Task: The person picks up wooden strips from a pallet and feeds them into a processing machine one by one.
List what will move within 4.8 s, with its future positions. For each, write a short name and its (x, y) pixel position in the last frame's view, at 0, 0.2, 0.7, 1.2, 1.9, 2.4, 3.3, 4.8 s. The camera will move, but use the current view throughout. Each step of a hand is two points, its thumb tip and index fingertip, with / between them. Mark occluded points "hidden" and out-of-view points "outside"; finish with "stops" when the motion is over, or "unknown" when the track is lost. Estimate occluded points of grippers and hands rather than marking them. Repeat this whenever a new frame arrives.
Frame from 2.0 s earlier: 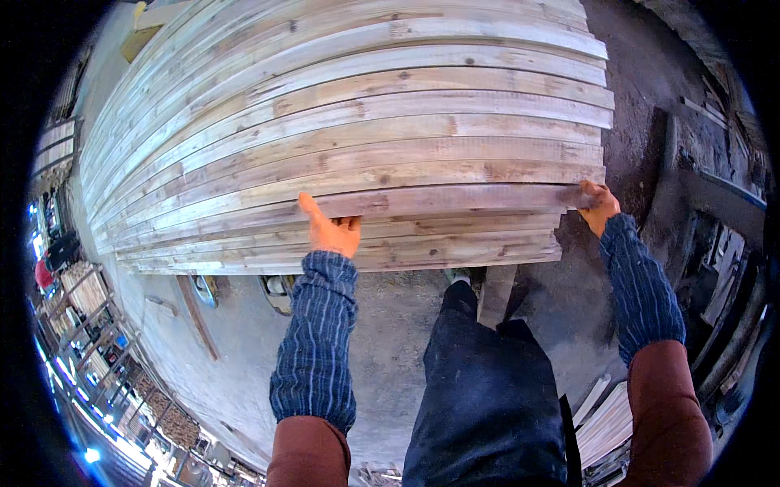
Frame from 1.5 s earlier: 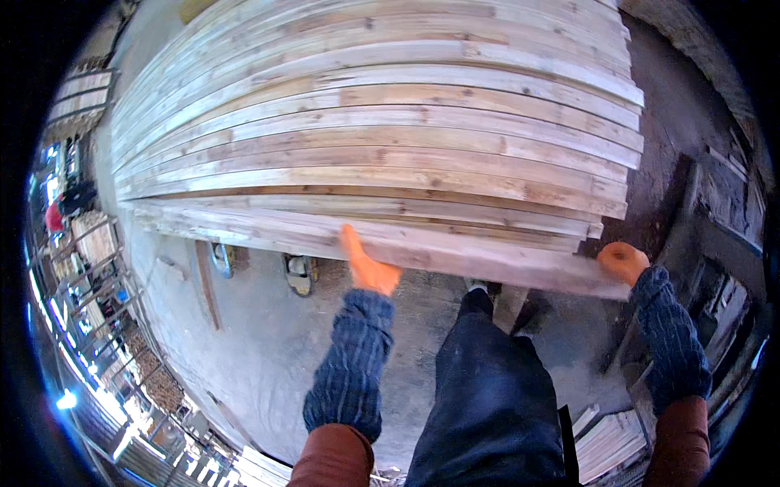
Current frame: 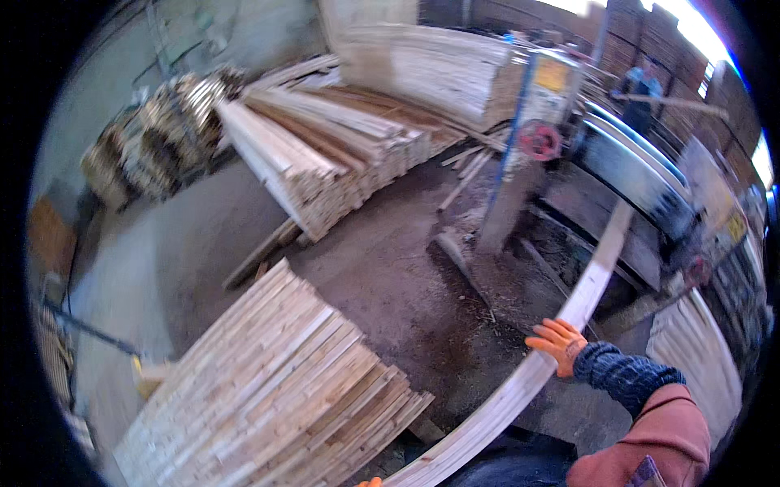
bundle of long pale wooden strips: (494, 414) (523, 392) (536, 397) (446, 468) (470, 457) (511, 411) (580, 289) hidden
bundle of long pale wooden strips: (311, 438) (311, 438) (311, 438) (311, 438) (311, 438) (311, 438) (311, 438) outside
left hand: outside/(379, 479) (432, 479)/(415, 453) (495, 453)/(472, 425) (414, 485)/(392, 470) outside (459, 482)/(424, 457) (418, 438)/(395, 425) (371, 464)/(372, 455)
right hand: (559, 369)/(529, 341) (560, 360)/(538, 329) (546, 377)/(513, 364) (553, 338)/(536, 316) (553, 353)/(524, 344) (553, 368)/(522, 355) (424, 379)/(416, 370) (333, 468)/(328, 460)

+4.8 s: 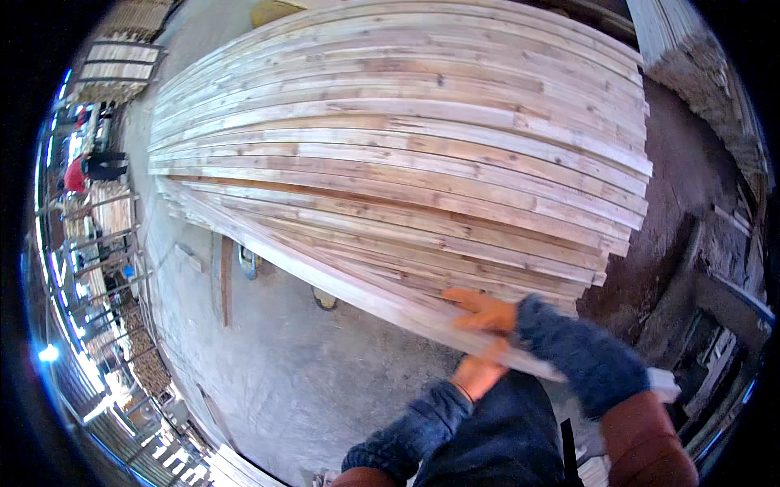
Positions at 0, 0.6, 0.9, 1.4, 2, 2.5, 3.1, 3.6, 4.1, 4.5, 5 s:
bundle of long pale wooden strips: (366, 296) (442, 432) outside hidden outside outside outside outside outside hidden hidden
left hand: (494, 356)/(502, 342) (378, 369)/(399, 324) (405, 387)/(420, 357) (556, 476)/(591, 460) outside/(584, 481) (574, 476)/(610, 453) (493, 483)/(515, 471) outside/(594, 475) outside/(636, 469) (563, 440)/(563, 408) (447, 266)/(442, 257)
right hand: (463, 334)/(455, 296) (590, 462)/(597, 410) (603, 462)/(616, 423) (654, 459)/(687, 443) (654, 454)/(674, 444) (633, 464)/(649, 455) (656, 460)/(678, 455) (642, 464)/(660, 449) (659, 466)/(673, 448) (644, 411)/(651, 385) (638, 246)/(629, 239)

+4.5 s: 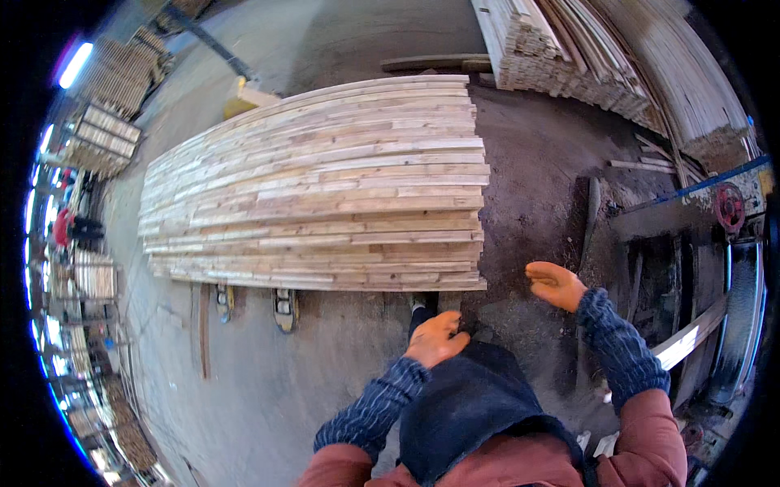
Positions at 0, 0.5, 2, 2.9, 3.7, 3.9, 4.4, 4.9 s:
bundle of long pale wooden strips: (305, 209) (305, 209) (284, 221) (523, 310) (610, 386) (591, 391) (559, 426) (539, 436)
left hand: (467, 338)/(456, 314) (355, 253)/(355, 253) (420, 316)/(424, 308) (379, 321)/(386, 299) (434, 373)/(450, 329) (387, 356)/(383, 323) (501, 378)/(507, 333) (375, 381)/(365, 337)
right hand: (534, 288)/(530, 268) (505, 205)/(500, 205) (379, 289)/(376, 270) (607, 360)/(615, 321) (604, 358)/(615, 322) (627, 349)/(644, 314) (567, 367)/(565, 334) (611, 358)/(614, 321)

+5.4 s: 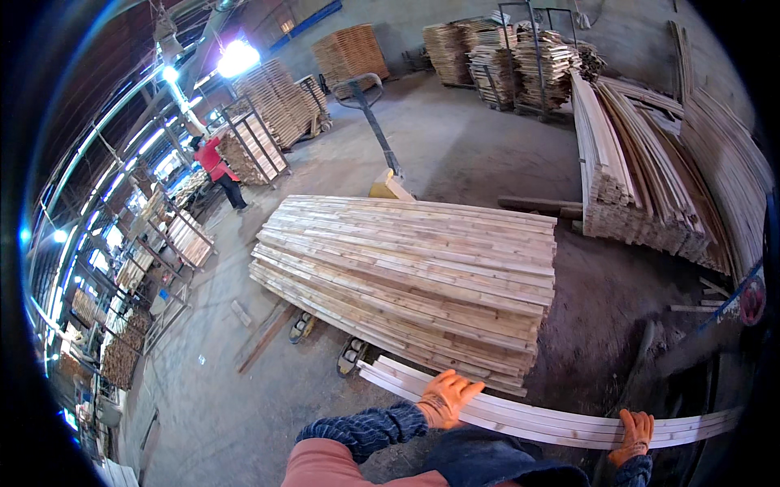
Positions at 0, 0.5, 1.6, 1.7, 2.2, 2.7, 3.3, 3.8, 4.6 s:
bundle of long pale wooden strips: (548, 426) (633, 431) (680, 425) (681, 424) (683, 424) (691, 415) (722, 414) hidden hidden
left hand: (462, 421)/(481, 382) (504, 432)/(523, 394) (561, 432)/(585, 395) (562, 432)/(586, 395) (566, 434)/(591, 396) (585, 437)/(616, 396) (486, 388)/(489, 366) (510, 387)/(511, 371) (442, 391)/(438, 390)
right hand: (617, 454)/(627, 415) (586, 447)/(594, 406) (596, 422)/(602, 398) (596, 422)/(602, 397) (600, 424)/(605, 397) (620, 427)/(635, 392) (645, 411)/(656, 395) (575, 434)/(587, 418) (550, 485)/(558, 486)

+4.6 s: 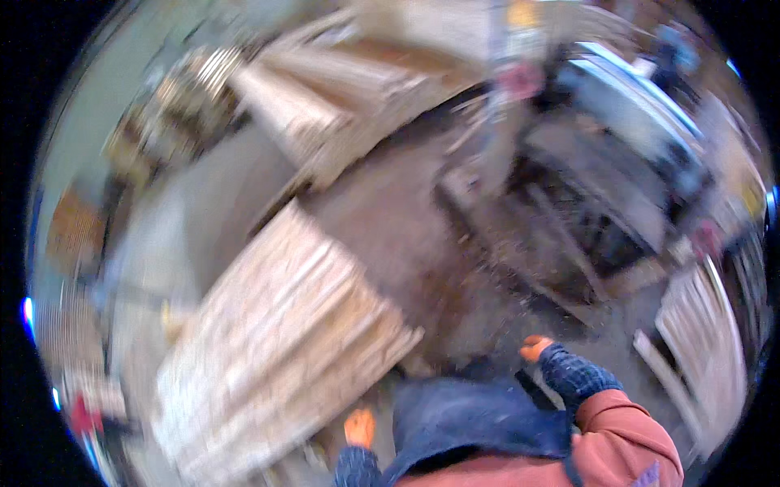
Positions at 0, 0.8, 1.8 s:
left hand: (366, 410)/(363, 414) (334, 424)/(340, 423) (294, 382)/(309, 375)
right hand: (520, 346)/(527, 335) (382, 302)/(390, 301) (382, 287)/(389, 284)

